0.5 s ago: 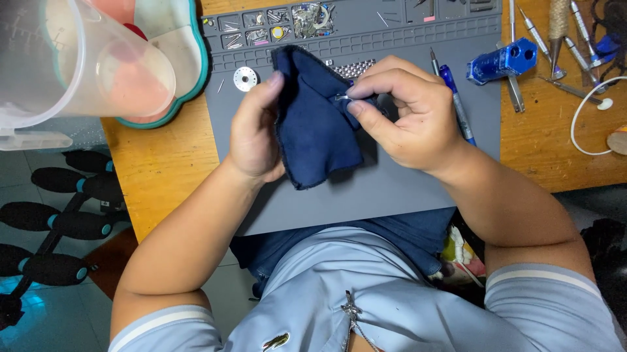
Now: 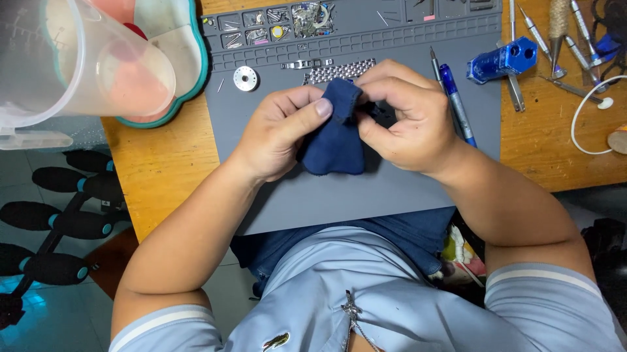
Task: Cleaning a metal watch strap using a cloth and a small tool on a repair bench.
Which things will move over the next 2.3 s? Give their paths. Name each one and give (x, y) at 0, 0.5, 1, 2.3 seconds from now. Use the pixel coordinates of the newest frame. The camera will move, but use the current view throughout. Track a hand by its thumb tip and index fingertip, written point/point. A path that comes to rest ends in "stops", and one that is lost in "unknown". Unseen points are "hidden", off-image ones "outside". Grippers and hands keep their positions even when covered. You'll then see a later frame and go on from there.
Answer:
dark blue cleaning cloth: (334, 132) (338, 116) (342, 136) (351, 130)
left hand: (329, 109)/(339, 111) (322, 98)/(323, 97) (334, 117)/(324, 122) (335, 115)/(335, 108)
right hand: (351, 106)/(351, 98) (358, 102)/(359, 84) (361, 110)/(352, 103) (350, 113)/(345, 88)

